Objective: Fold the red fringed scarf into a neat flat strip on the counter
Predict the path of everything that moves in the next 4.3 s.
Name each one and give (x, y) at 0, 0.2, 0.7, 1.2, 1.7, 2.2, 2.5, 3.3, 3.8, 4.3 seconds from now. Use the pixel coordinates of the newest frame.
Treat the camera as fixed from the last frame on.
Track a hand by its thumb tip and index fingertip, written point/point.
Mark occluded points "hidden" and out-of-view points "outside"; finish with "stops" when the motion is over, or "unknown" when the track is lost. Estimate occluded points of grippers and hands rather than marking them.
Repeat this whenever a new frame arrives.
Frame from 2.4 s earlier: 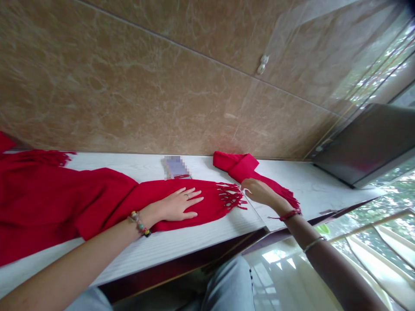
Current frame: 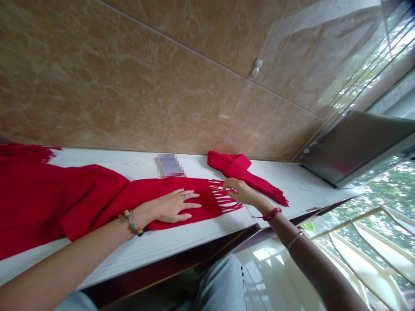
right hand: (229, 191)/(223, 192) (216, 196)/(212, 194) (210, 196)/(209, 195) (208, 193)/(210, 183) (211, 191)/(211, 182) (220, 188)/(215, 188) (217, 179)/(209, 175) (209, 182)/(207, 180) (214, 180)/(214, 181) (218, 196)/(212, 195)

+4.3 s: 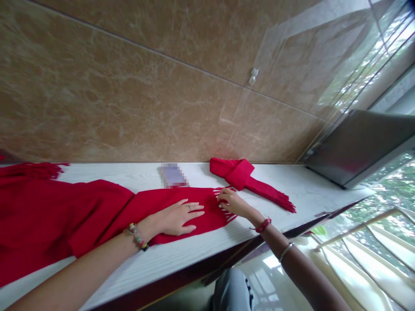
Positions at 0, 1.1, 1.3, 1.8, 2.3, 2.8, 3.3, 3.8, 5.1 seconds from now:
left hand: (195, 229)/(207, 216) (189, 203)/(198, 196) (189, 198)/(193, 193) (201, 231)/(208, 225) (209, 216)/(214, 206) (204, 222)/(211, 209) stops
right hand: (223, 204)/(217, 204) (215, 199)/(210, 196) (216, 195)/(211, 192) (245, 201)/(234, 200) (227, 205)/(220, 205) (235, 216)/(228, 217) (242, 219)/(234, 222) (246, 209)/(239, 211) (220, 201)/(215, 202)

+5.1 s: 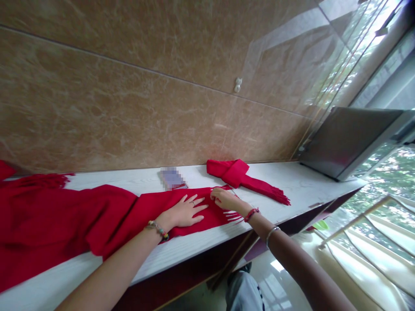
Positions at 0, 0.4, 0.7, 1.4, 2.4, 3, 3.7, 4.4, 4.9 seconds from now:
right hand: (217, 199)/(213, 201) (225, 190)/(220, 190) (223, 190)/(220, 192) (242, 194)/(239, 197) (233, 217)/(230, 221) (223, 201)/(218, 201) (225, 192)/(223, 192) (227, 189)/(225, 191) (232, 191)/(229, 194)

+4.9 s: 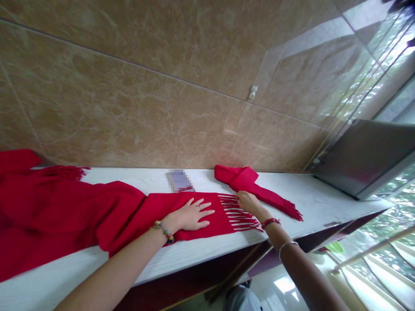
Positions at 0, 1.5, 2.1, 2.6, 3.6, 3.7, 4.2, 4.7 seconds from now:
right hand: (239, 198)/(236, 201) (225, 200)/(222, 201) (242, 204)/(235, 204) (241, 205)/(238, 206) (236, 206)/(232, 198) (239, 202)/(234, 193) (244, 208)/(240, 199) (239, 214)/(233, 203)

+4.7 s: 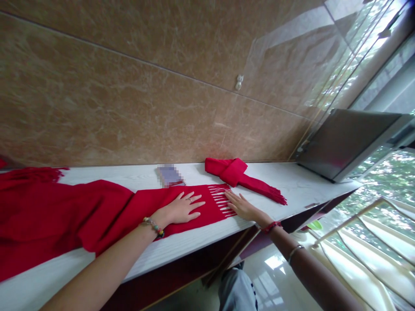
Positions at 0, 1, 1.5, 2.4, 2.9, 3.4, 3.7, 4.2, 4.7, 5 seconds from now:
long red fringed scarf: (115, 208) (115, 209) (114, 210) (97, 219) (64, 228) (76, 229) (73, 230) (64, 233) (67, 233) (68, 232)
left hand: (200, 215)/(206, 204) (200, 217)/(204, 205) (200, 218)/(202, 204) (54, 226)/(48, 205) outside (33, 266)/(78, 236) outside outside/(12, 255) outside/(5, 262) outside
right hand: (229, 204)/(223, 195) (210, 195)/(207, 185) (203, 195)/(199, 186) (204, 197)/(202, 189) (206, 198)/(204, 189) (160, 241)/(149, 235) (167, 236)/(154, 233) (167, 238)/(154, 236) (170, 237)/(160, 235) (168, 239)/(159, 234)

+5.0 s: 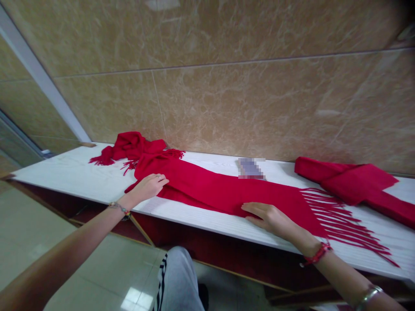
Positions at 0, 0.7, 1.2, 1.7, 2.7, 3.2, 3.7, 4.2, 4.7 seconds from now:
left hand: (160, 183)/(168, 183) (162, 196)/(170, 194) (201, 204)/(208, 203) (197, 206)/(207, 207) (219, 203)/(226, 195) (224, 203)/(223, 186) (223, 209)/(222, 186) (220, 207)/(221, 187) (224, 200)/(224, 182)
right hand: (248, 217)/(240, 209) (249, 216)/(241, 213) (247, 215)/(242, 215) (247, 217)/(242, 216) (246, 225)/(234, 213) (230, 209)/(229, 190) (236, 205)/(234, 188) (300, 221)/(289, 212) (273, 205)/(270, 193)

